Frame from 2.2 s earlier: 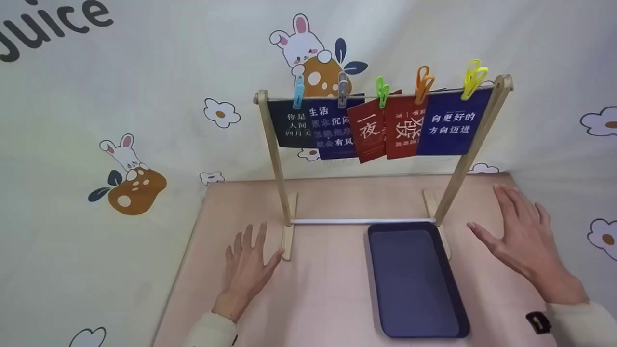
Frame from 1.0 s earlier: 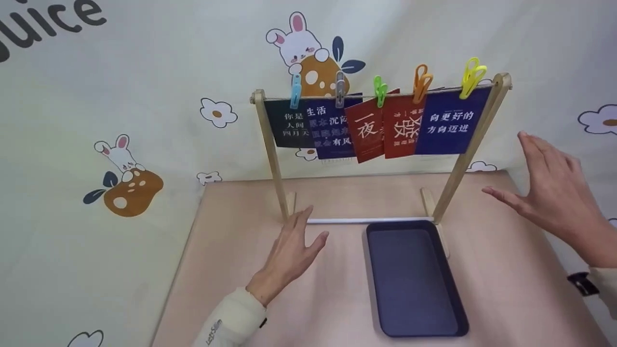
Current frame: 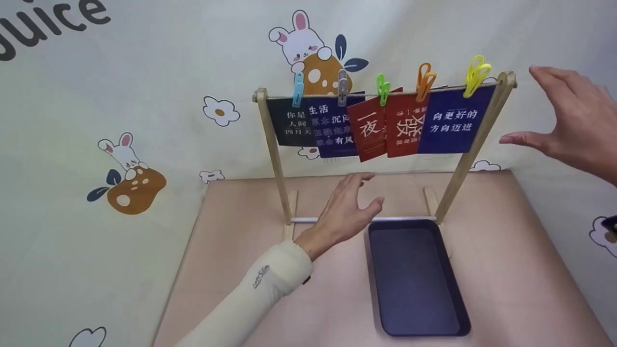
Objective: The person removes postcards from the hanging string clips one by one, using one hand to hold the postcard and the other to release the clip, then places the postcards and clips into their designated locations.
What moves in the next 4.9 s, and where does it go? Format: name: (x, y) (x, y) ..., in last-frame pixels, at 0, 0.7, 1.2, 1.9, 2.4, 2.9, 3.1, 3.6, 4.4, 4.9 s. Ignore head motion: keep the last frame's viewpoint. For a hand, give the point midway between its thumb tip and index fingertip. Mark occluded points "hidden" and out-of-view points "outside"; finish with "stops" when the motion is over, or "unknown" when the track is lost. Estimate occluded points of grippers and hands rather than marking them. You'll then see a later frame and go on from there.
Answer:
blue postcard with two lines of white text: (452, 120) (452, 120) (452, 120) (451, 116) (455, 120) (456, 126) (458, 129) (461, 133) (458, 140) (448, 157)
yellow clip: (475, 76) (475, 76) (475, 76) (476, 74) (475, 76) (476, 78) (476, 79) (477, 80) (484, 70) (496, 63)
left hand: (374, 189) (410, 153) (413, 146) (419, 136) (422, 140) (426, 150) (432, 155) (432, 158) (433, 168) (422, 180)
right hand: (510, 104) (495, 69) (485, 70) (476, 74) (474, 72) (474, 74) (477, 74) (477, 78) (486, 68) (497, 59)

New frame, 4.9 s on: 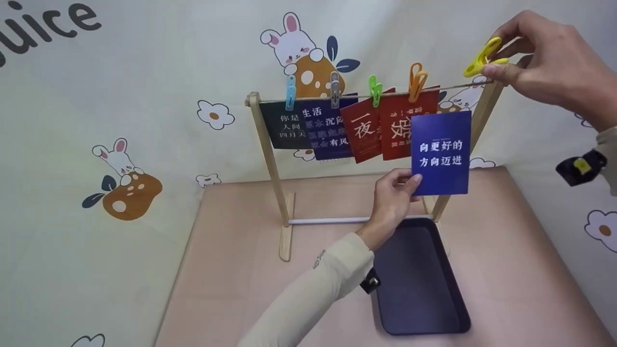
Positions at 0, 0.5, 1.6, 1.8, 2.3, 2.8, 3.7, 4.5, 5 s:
blue postcard with two lines of white text: (441, 153) (422, 167) (381, 226) (374, 237) (363, 257) (354, 270) (344, 278) (341, 273) (343, 273)
yellow clip: (484, 60) (467, 88) (433, 154) (425, 168) (411, 187) (407, 202) (398, 228) (398, 234) (397, 238)
left hand: (416, 177) (400, 192) (363, 249) (357, 259) (346, 276) (338, 290) (330, 294) (326, 289) (326, 289)
right hand: (485, 56) (468, 88) (436, 156) (427, 170) (414, 190) (410, 206) (402, 231) (401, 235) (400, 240)

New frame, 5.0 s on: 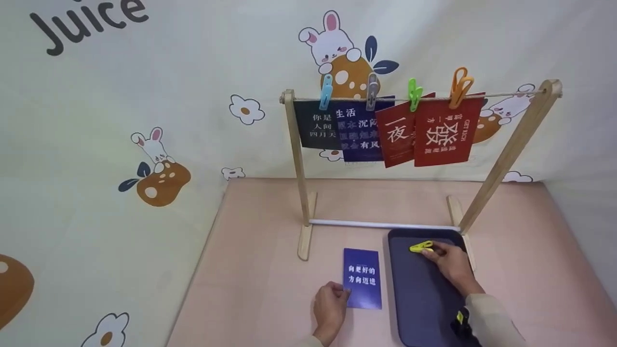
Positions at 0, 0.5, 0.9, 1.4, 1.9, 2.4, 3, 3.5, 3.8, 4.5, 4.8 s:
left hand: (343, 292) (340, 292) (344, 295) (344, 296) (344, 297) (351, 292) (365, 267) (369, 246) (370, 231) (398, 192) (403, 181)
right hand: (423, 249) (425, 252) (428, 254) (431, 258) (433, 266) (434, 265) (431, 254) (450, 229) (463, 210) (480, 145) (484, 113)

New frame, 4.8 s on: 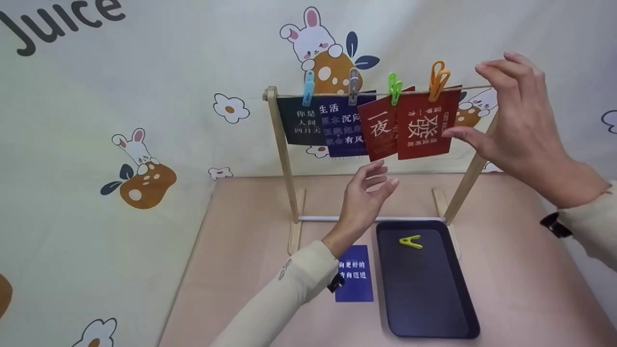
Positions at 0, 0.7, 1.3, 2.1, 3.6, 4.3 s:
red postcard with large 發 character: (425, 125) (425, 125) (426, 125) (428, 130) (418, 172) (405, 212)
orange clip: (438, 81) (438, 81) (438, 80) (439, 87) (437, 115) (419, 158)
left hand: (387, 174) (396, 153) (403, 153) (403, 159) (394, 202) (384, 239)
right hand: (460, 105) (437, 78) (432, 68) (433, 77) (444, 112) (422, 159)

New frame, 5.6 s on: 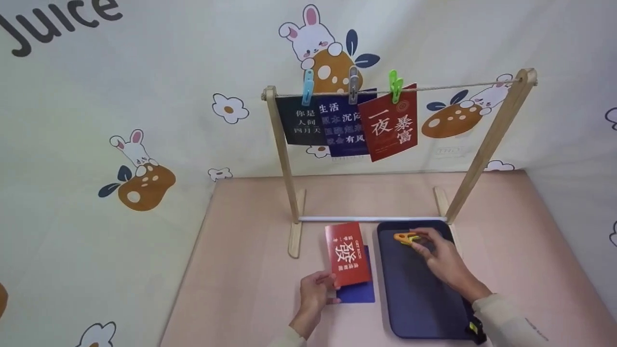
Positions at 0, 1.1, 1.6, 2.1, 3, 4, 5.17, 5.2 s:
red postcard with large 發 character: (347, 254) (352, 270) stops
orange clip: (407, 239) (415, 257) stops
left hand: (330, 277) (332, 290) (330, 290) (325, 288) (332, 274) (347, 227) (359, 164) (359, 163)
right hand: (408, 242) (417, 259) (418, 260) (418, 264) (415, 253) (420, 201) (410, 104) (409, 101)

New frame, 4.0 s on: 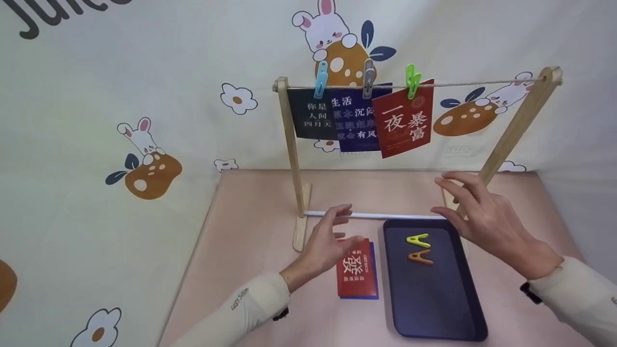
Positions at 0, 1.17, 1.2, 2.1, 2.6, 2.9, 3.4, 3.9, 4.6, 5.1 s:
red postcard with 一夜暴富 text: (405, 120) (405, 120) (405, 120) (404, 119) (403, 125) (400, 127) (402, 135) (401, 163) (395, 195) (388, 218)
green clip: (413, 81) (413, 81) (413, 81) (413, 81) (413, 81) (415, 82) (421, 71) (439, 76) (434, 131) (428, 173)
left hand: (354, 223) (370, 161) (370, 160) (378, 133) (381, 133) (376, 127) (377, 138) (374, 160) (369, 193) (366, 217)
right hand: (432, 201) (428, 100) (427, 97) (401, 71) (403, 77) (406, 76) (414, 62) (438, 72) (437, 134) (429, 173)

